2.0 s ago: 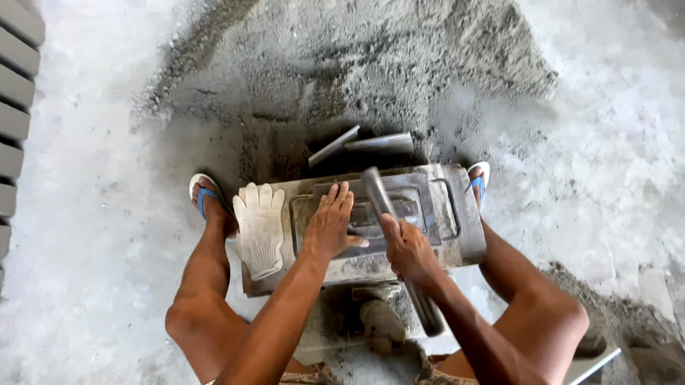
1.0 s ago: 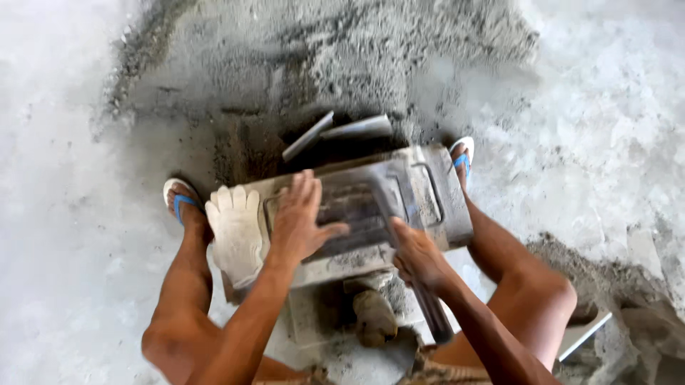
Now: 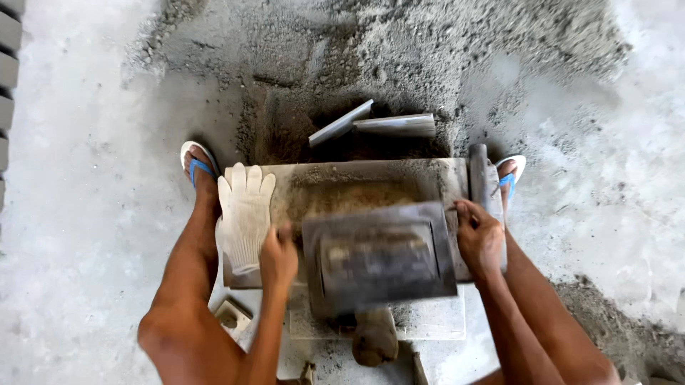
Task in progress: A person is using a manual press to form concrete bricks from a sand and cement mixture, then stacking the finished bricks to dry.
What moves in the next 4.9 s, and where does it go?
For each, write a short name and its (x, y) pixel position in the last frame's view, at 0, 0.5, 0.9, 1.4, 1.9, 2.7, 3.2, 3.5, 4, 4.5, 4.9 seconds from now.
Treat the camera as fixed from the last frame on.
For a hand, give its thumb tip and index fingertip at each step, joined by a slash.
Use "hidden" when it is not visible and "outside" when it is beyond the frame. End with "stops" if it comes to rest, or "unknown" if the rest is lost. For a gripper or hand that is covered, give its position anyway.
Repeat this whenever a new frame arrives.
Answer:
metal brick mold with handles: (378, 260) (360, 201) (386, 349) (382, 340) (369, 311) stops
rectangular mold lid with raised grip: (377, 262) (354, 197) (385, 356) (374, 366) (374, 366) (374, 366) (374, 366) (374, 366) (380, 363) (371, 362) (255, 221)
white work glove: (245, 216) (245, 216) (245, 216) (245, 216) (245, 216) (246, 196) (248, 211) stops
left hand: (289, 226)/(287, 234) (297, 141)/(289, 159) (298, 283)/(292, 289) (306, 305)/(305, 314) (306, 300)/(302, 302) (266, 219)/(250, 194) (439, 283)/(461, 261) (433, 166)/(432, 142) (380, 378)/(374, 344) (358, 384)/(363, 347) (278, 248)/(248, 239)
right hand: (456, 199)/(454, 194) (457, 202)/(450, 201) (475, 313)/(453, 330) (465, 318)/(456, 332) (447, 310)/(444, 304) (326, 194)/(316, 163) (476, 271)/(478, 245) (483, 262)/(485, 235) outside/(389, 358) (393, 384)/(371, 359) (273, 240)/(265, 222)

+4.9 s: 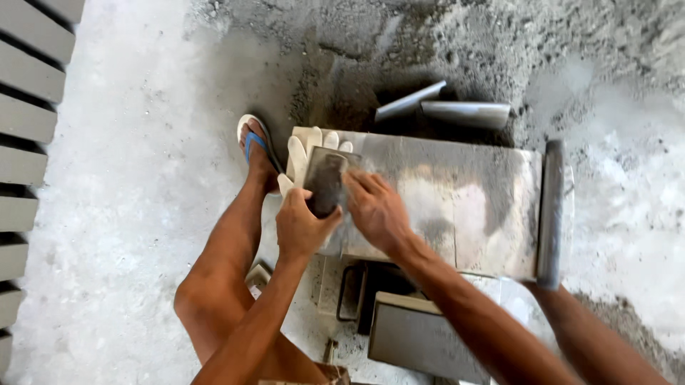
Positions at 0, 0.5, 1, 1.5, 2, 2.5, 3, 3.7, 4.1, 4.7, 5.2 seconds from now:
fresh concrete brick: (428, 340) (428, 340) (432, 324) (445, 301) hidden hidden hidden outside outside outside outside
black riveted base plate: hidden hidden hidden hidden hidden hidden hidden hidden outside (78, 374) (74, 375)
left hand: (349, 212)/(315, 199) (345, 241)/(337, 236) (355, 282)/(377, 293) (350, 246)/(378, 265) unknown
right hand: (347, 202)/(340, 183) (451, 265)/(444, 241) (492, 310)/(472, 305) (514, 276)/(492, 278) unknown

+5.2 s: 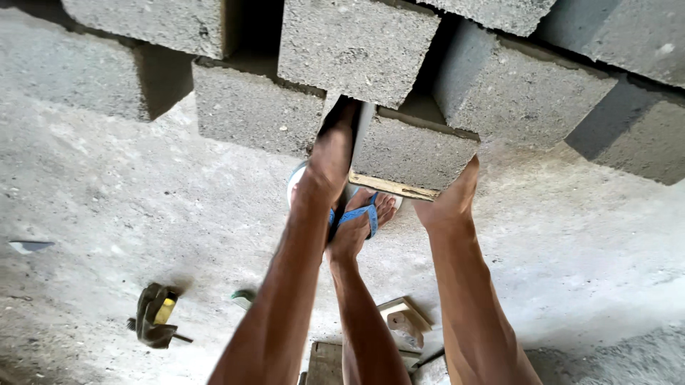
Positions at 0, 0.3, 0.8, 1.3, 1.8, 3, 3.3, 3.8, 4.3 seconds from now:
fresh concrete brick: (413, 148) (409, 168) (409, 168) hidden hidden hidden hidden hidden hidden
black riveted base plate: (394, 187) (394, 198) hidden hidden hidden outside outside outside outside
left hand: (351, 124)/(358, 93) (377, 171)/(344, 130) unknown
right hand: (467, 154)/(440, 140) (444, 182)/(420, 158) unknown

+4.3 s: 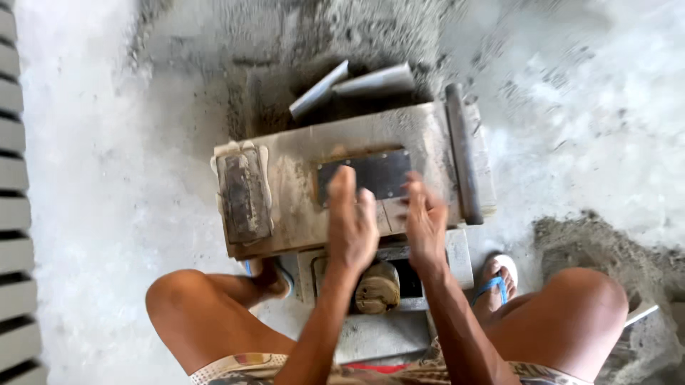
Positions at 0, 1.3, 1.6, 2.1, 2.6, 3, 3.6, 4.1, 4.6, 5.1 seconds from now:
metal brick mold with handles: (375, 280) (386, 297) (373, 224) (367, 179) stops
flat metal scraper: (319, 90) (319, 90) (319, 90) (319, 90) (319, 90) (331, 88) (295, 33) (310, 100) (296, 55) (305, 80)
flat metal scraper: (375, 81) (375, 81) (375, 81) (375, 81) (375, 81) (367, 93) outside (397, 98) (405, 57) (426, 60)
left hand: (372, 196)/(360, 180) (306, 287)/(311, 300) (266, 211)/(282, 225) (270, 170)/(280, 185) (263, 137)/(270, 149) (325, 96)/(317, 92) (296, 33)/(292, 45) (314, 100)/(316, 104) (297, 62)/(293, 56) (305, 107)/(294, 86)
right hand: (415, 185)/(407, 175) (469, 269)/(460, 272) (481, 183)/(464, 192) (457, 139)/(449, 150) (461, 120)/(463, 126) (381, 95)/(380, 88) (389, 1)/(394, 2) (392, 106)/(394, 105) (399, 69)/(400, 61) (416, 104)/(412, 79)

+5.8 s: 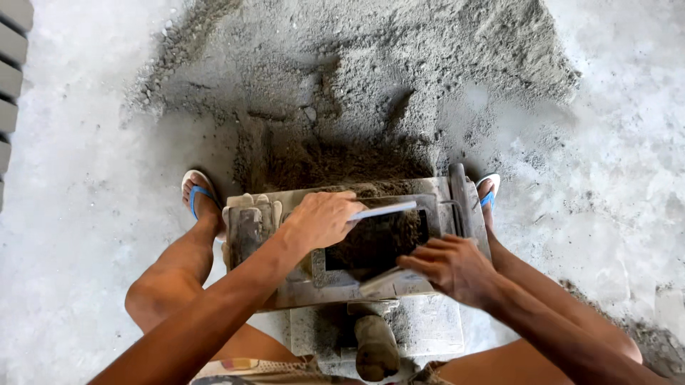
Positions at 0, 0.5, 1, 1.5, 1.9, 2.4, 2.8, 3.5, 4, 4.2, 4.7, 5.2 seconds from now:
flat metal scraper: (369, 214) (312, 154) (313, 187) (345, 222) (391, 216) (328, 125) (315, 124) (297, 138) (336, 203) (345, 217) (388, 215) (276, 247)
flat metal scraper: (394, 278) (369, 165) (358, 184) (406, 223) (388, 259) (381, 158) (360, 168) (359, 173) (372, 223) (419, 205) (380, 258) (490, 259)
left hand: (352, 212)/(360, 201) (314, 161)/(306, 157) (321, 211)/(307, 200) (348, 250)/(334, 228) (365, 223)/(375, 208) (322, 141)/(322, 133) (310, 142)/(309, 137) (296, 152)/(289, 145) (329, 238)/(322, 214) (347, 252)/(334, 229) (366, 226)/(389, 208) (278, 261)/(269, 251)
right hand: (424, 256)/(404, 250) (378, 165)/(373, 159) (382, 188)/(363, 180) (435, 242)/(417, 214) (419, 255)/(408, 258) (395, 156)/(388, 155) (371, 165)/(366, 168) (368, 169)/(362, 171) (409, 219)/(382, 215) (433, 239)/(417, 206) (414, 253)/(406, 263) (496, 260)/(508, 281)

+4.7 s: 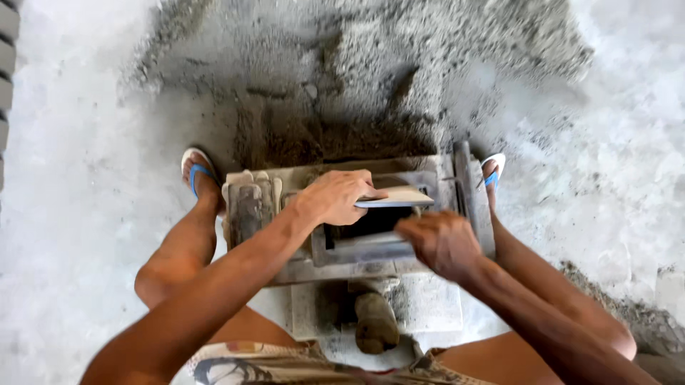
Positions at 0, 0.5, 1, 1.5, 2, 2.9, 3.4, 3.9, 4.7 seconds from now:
dark metal rod: (466, 198) (466, 198) (466, 198) (466, 198) (466, 198) (466, 198) (466, 198) (467, 209) (530, 195)
flat metal scraper: (385, 199) (271, 231) (354, 93) (348, 133) stops
flat metal scraper: (377, 243) (489, 245) (394, 99) (397, 130) stops
wooden tamper block with handle: hidden hidden hidden hidden hidden (224, 339) (110, 326) (375, 214) (382, 209)
left hand: (363, 210)/(386, 192) (274, 246)/(265, 236) (343, 118)/(343, 112) (296, 175)/(298, 192) (275, 182)/(276, 186) (237, 331)/(225, 317) (117, 324)/(96, 304) (401, 226)/(384, 190) (417, 229)/(407, 199)
right hand: (411, 237)/(403, 247) (496, 246)/(507, 266) (408, 107)/(405, 88) (460, 173)/(459, 169) (424, 156)/(417, 156) (178, 329)/(172, 319) (215, 252)/(212, 243) (463, 198)/(476, 193) (532, 174)/(508, 187)

